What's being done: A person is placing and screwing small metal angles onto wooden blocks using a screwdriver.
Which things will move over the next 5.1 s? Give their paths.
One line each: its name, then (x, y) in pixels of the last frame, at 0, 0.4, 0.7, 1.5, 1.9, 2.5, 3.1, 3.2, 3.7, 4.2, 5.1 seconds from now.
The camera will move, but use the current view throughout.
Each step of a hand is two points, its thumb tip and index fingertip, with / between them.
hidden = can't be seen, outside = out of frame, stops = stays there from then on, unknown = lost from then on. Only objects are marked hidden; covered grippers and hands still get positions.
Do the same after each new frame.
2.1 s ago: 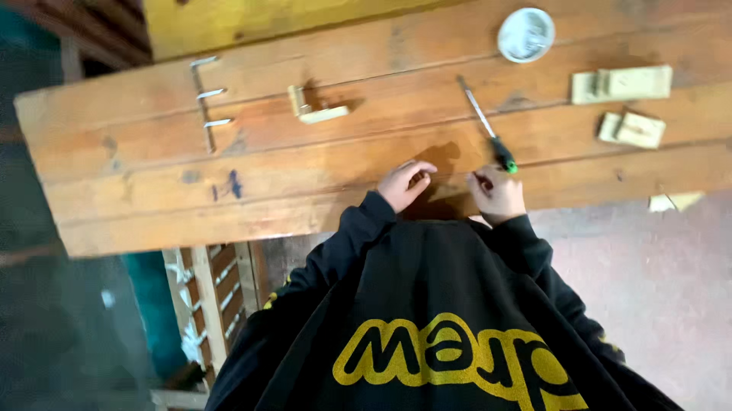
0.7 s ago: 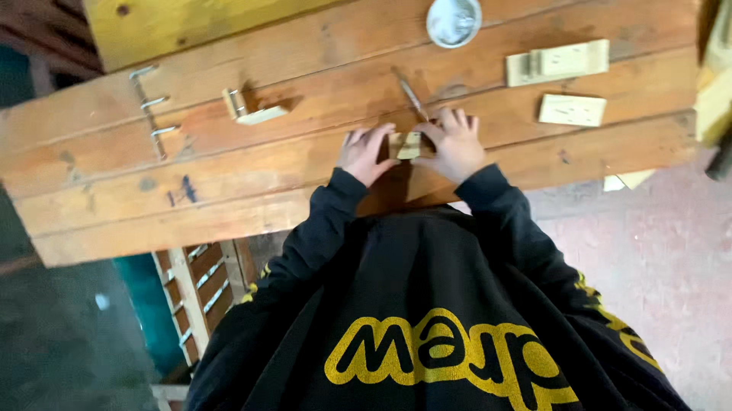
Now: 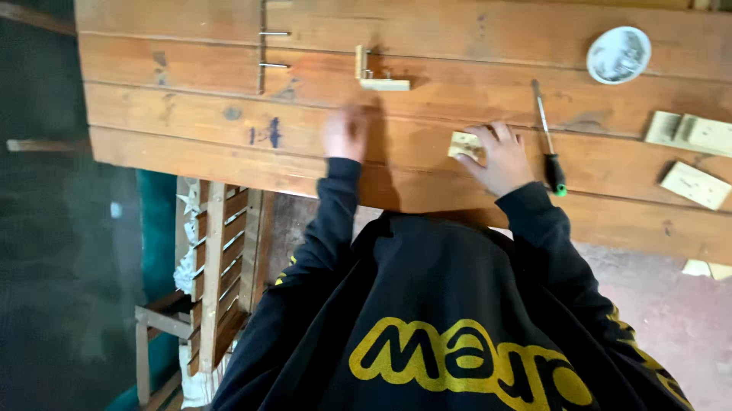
small metal angle bracket: (264, 70) (267, 66) (317, 132) (470, 135) (464, 136) (468, 135) stops
left hand: (365, 116)/(360, 112) (264, 74)/(258, 76) (316, 138)/(314, 145) (452, 133)/(451, 116) (452, 140)/(456, 124) (456, 138)/(458, 125) (457, 136)/(457, 124) (457, 136)/(457, 124) (459, 135)/(457, 122) (460, 144)/(460, 119) (458, 144)/(459, 120)
right hand: (461, 156)/(466, 131) (444, 146)/(444, 141) (465, 169)/(467, 163) (479, 142)/(481, 133) (477, 144)/(480, 133) (480, 144)/(483, 136) stops

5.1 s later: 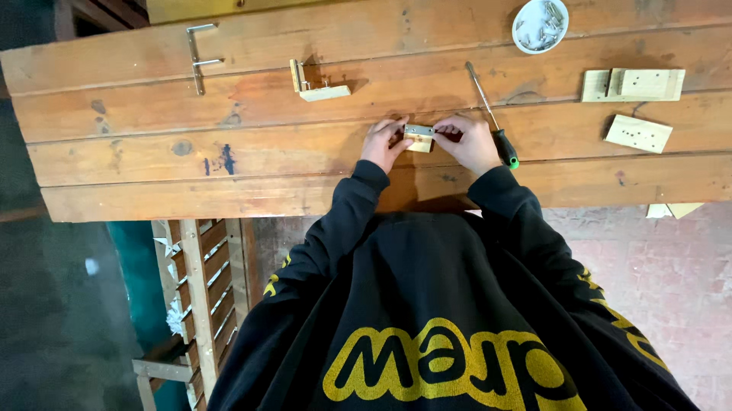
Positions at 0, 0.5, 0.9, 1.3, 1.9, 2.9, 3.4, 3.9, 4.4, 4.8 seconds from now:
left hand: (412, 141)/(409, 117) (414, 140)/(402, 109) (410, 169)/(403, 163) (431, 169)/(428, 151) (424, 163)/(417, 140) (426, 158)/(421, 140) (412, 151)/(418, 145) (409, 150)/(414, 140) (409, 150)/(417, 138) (414, 155)/(417, 134)
right hand: (436, 136)/(435, 129) (435, 139)/(436, 129) (454, 121)/(453, 115) (541, 33)/(536, 26) (535, 40)/(532, 41) (432, 136)/(432, 130) (427, 135)/(423, 128) (429, 135)/(428, 131) stops

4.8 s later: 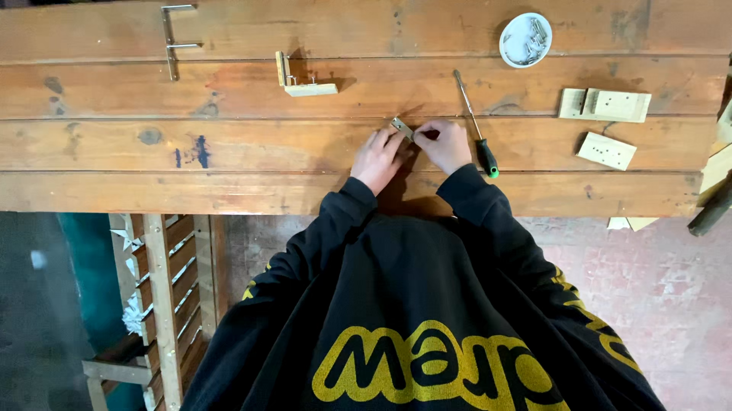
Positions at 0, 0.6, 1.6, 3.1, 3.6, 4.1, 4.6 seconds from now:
screwdriver with black and green handle: (477, 128) (477, 128) (494, 149) (446, 140) (431, 135) stops
left hand: (399, 155)/(404, 134) (413, 141)/(412, 133) stops
right hand: (414, 135)/(415, 131) (418, 134)/(420, 132) (508, 157)/(512, 144) (457, 136)/(456, 151) (438, 129)/(443, 145) (455, 122)/(456, 142) (444, 141)/(447, 135)

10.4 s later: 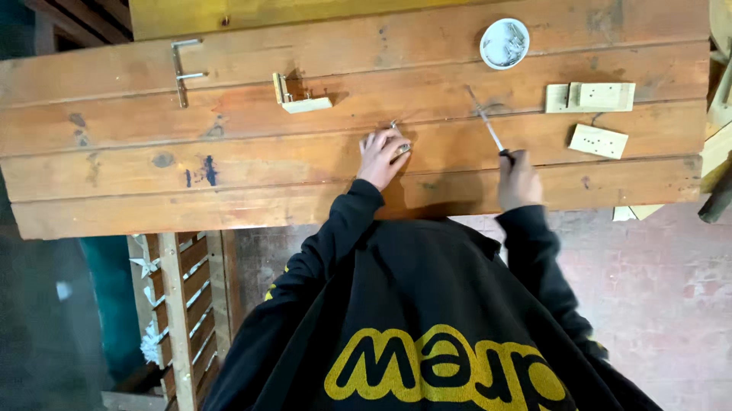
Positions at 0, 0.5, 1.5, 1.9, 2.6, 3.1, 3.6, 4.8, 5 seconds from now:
screwdriver with black and green handle: (495, 138) (480, 135) stops
small silver screw: hidden hidden hidden (416, 124) (402, 134) (402, 137) stops
left hand: (409, 153)/(408, 143) (405, 155)/(394, 141) (408, 160)/(386, 120) (406, 160)/(391, 124) (407, 162)/(387, 121) (406, 160)/(393, 127) (406, 163)/(393, 131) (397, 150)/(389, 140) (395, 144)/(395, 138)
right hand: (503, 158)/(510, 159) (504, 96)/(514, 95) (456, 125)/(457, 120) (418, 125)/(416, 122) (405, 133)/(406, 128) (404, 134)/(401, 133) (399, 135)/(398, 129) (402, 137)/(400, 136) (402, 137)/(401, 136)

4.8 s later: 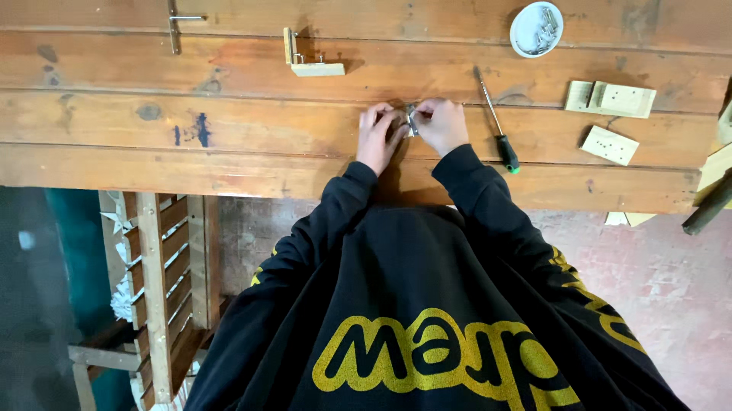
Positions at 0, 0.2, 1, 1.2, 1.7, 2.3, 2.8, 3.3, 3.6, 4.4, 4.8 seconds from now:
screwdriver with black and green handle: (498, 124) (498, 124) (498, 130) (489, 131) (462, 123) (456, 123) (442, 123) (440, 125) (436, 125) (433, 115) (439, 109)
right hand: (415, 115)/(413, 113) (415, 114)/(414, 113) (499, 147)/(513, 133) (504, 134)/(506, 129) (495, 118)/(480, 120) (481, 111)/(472, 120) (449, 105)/(452, 121) (446, 104)/(454, 122) (445, 105)/(453, 125) (446, 102)/(424, 95) (455, 108)/(458, 97)

